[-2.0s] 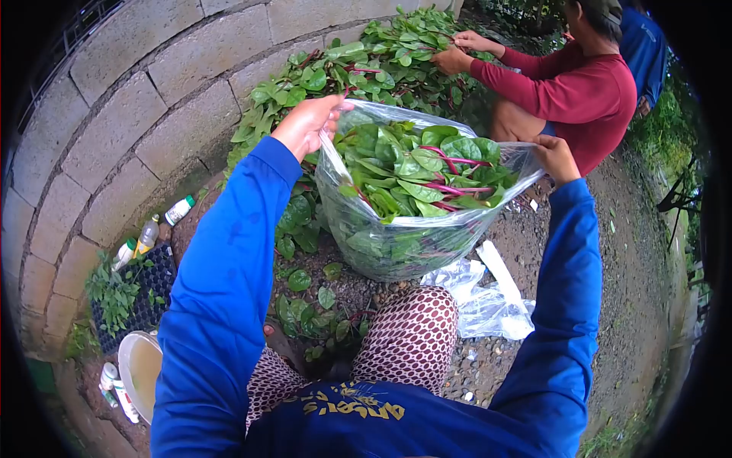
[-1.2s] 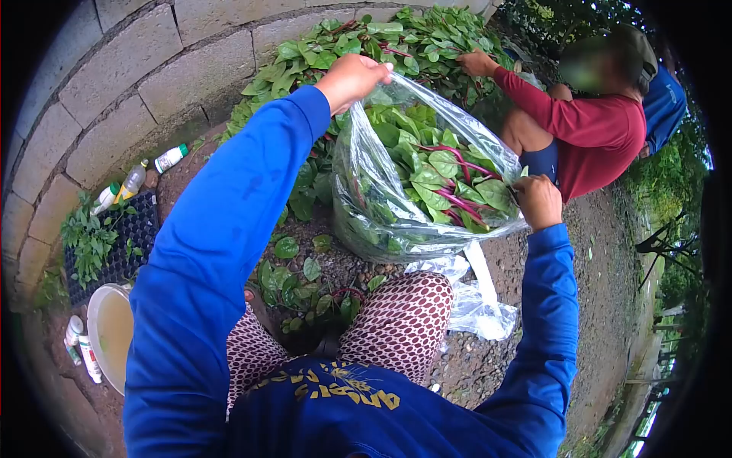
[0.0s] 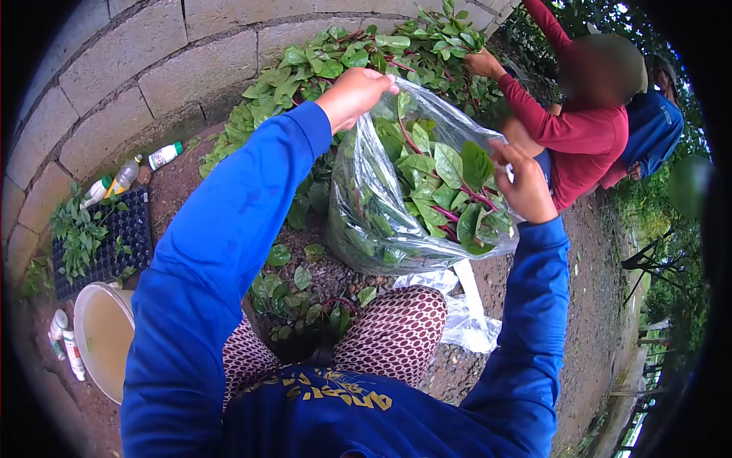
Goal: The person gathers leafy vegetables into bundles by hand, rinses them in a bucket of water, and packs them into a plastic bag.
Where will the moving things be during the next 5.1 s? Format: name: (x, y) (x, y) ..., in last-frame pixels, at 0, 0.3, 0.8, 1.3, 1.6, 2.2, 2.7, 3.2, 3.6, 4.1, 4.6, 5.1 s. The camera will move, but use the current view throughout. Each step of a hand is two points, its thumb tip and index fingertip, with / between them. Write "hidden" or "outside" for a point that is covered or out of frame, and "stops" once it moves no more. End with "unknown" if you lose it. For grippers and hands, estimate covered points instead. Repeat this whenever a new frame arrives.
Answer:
clear plastic bag of greens: (414, 189) (403, 192) (400, 199) (364, 214) stops
bundle of red-stemmed leafy greens: hidden hidden hidden (231, 146) (231, 146) (240, 132) (244, 128) (246, 124) (233, 133) (203, 234) (194, 241) (198, 232)
left hand: (394, 79)/(399, 90) (401, 72)/(409, 82) (420, 76)/(415, 93) (201, 157)/(206, 157) (244, 167)/(244, 172) (261, 148)/(258, 148) (260, 143)/(254, 142) (261, 134)/(257, 135) (256, 152)/(252, 148) (209, 265)/(206, 261) (208, 267)/(211, 267) (211, 256)/(220, 260)
right hand: (501, 176)/(492, 143) (411, 219)/(408, 185) (428, 196)/(419, 173) (354, 150)/(363, 129) (271, 131)/(291, 118) (275, 157)/(291, 121) (287, 139)/(294, 123) (281, 139)/(289, 119) (271, 149)/(274, 132) (243, 260)/(246, 232) (258, 243)/(262, 240) (217, 269)/(223, 265)

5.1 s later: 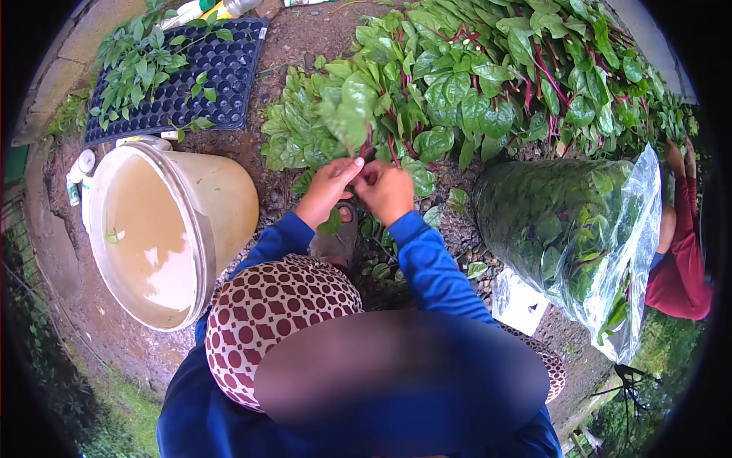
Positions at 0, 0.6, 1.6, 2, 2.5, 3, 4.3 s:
bundle of red-stemmed leafy greens: (349, 114) (298, 117) (271, 130) (300, 154) (292, 152) (306, 139) (286, 147)
left hand: (358, 159)/(362, 167) (309, 155)/(325, 143) (319, 177)/(320, 170) (324, 174)/(336, 184) (315, 175)/(316, 190) (325, 165)/(334, 169) (313, 169)/(317, 163)
right hand: (356, 180)/(366, 177) (398, 173)/(405, 165) (427, 137)/(427, 127) (332, 198)/(332, 187) (392, 172)/(392, 163) (335, 195)/(338, 178) (384, 176)/(398, 167)

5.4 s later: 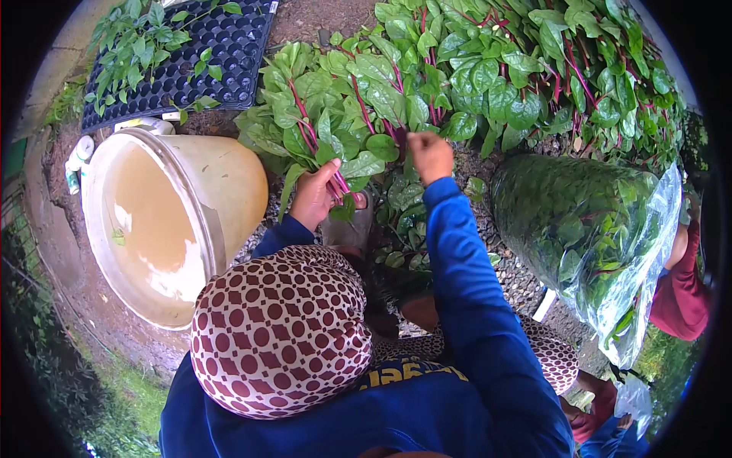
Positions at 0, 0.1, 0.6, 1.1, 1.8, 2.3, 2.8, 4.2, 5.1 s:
right hand: (409, 132)/(413, 140) (413, 135)/(415, 143) (385, 133)/(405, 136) (404, 124)/(409, 118) (416, 115)/(410, 117) (355, 162)/(355, 156) (375, 128)/(387, 127) (393, 143)/(419, 128) (410, 140)/(411, 127)

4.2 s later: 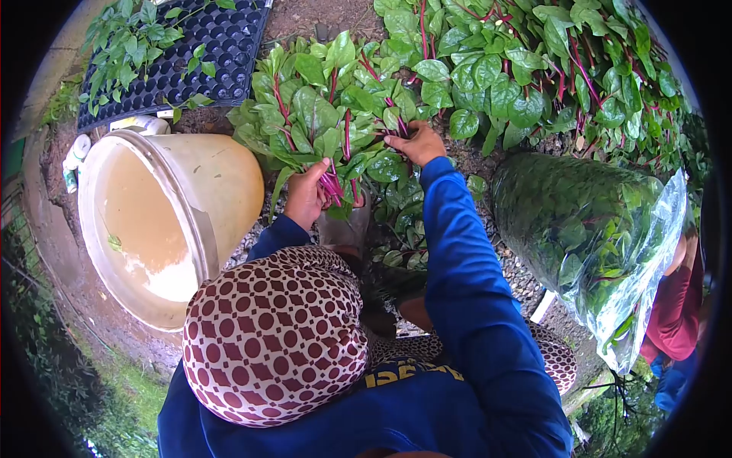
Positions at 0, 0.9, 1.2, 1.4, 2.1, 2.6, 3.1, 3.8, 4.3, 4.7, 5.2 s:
right hand: (391, 140)/(418, 124) (409, 137)/(410, 124) (397, 134)/(405, 127) (393, 130)/(400, 128) (424, 147)/(432, 144) (385, 141)/(396, 134) (415, 109)/(419, 106) (370, 153)/(388, 143) (378, 145)/(391, 143) (337, 172)/(341, 159) (391, 123)/(398, 118)

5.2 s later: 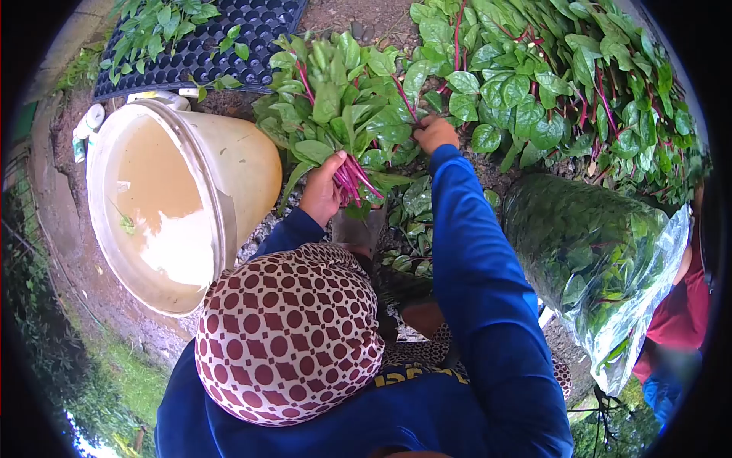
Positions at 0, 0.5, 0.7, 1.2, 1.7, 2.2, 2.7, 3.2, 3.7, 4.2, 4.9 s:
bundle of red-stemmed leafy greens: (329, 112) (317, 109) (322, 106) (351, 85) (82, 232) (149, 230) (148, 244) (28, 266) hidden (682, 226) (677, 214)
left hand: (342, 153)/(348, 160) (355, 148)/(369, 155) (350, 153)/(371, 162) (397, 186)/(397, 134) (311, 226)/(311, 204) (306, 234)/(321, 226) (307, 223)/(318, 219) (315, 218)/(331, 208) (646, 132)/(655, 101) unknown
right hand: (416, 129)/(423, 125) (342, 179)/(370, 131) (343, 172)/(369, 132) (411, 132)/(414, 118) (110, 214)/(64, 207) (178, 246)/(182, 217) (180, 239)/(145, 205) unknown

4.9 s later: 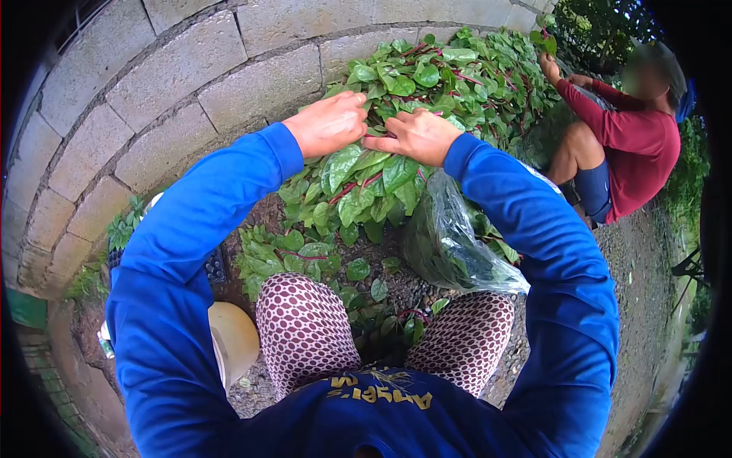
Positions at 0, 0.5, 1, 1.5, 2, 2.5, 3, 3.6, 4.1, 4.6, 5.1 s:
clear plastic bag of greens: (457, 240) (457, 240) (457, 240) (484, 240) (488, 230) (490, 212) (513, 208) (461, 217) stops
bundle of red-stemmed leafy greens: (366, 166) (375, 153) (523, 100) (553, 147) (501, 155) (491, 187) (518, 184) (495, 188) hidden hidden hidden
left hand: (354, 135)/(348, 130) (346, 115)/(347, 111) (391, 123)/(369, 129) (494, 112)/(496, 114) (464, 91)/(472, 98) (461, 76)/(474, 91) (494, 80)/(504, 97) (413, 101)/(410, 101) (283, 301)/(282, 302) (284, 288)/(286, 293) (278, 283)/(279, 289)
right hand: (399, 141)/(364, 139) (402, 120)/(370, 119) (581, 154)/(595, 106) (579, 213)/(576, 185) (545, 194)/(536, 166) (527, 218)/(519, 193) (553, 228)/(546, 180) (491, 188)/(485, 160) (305, 239)/(308, 238) (292, 272)/(297, 265) (294, 276)/(298, 264)

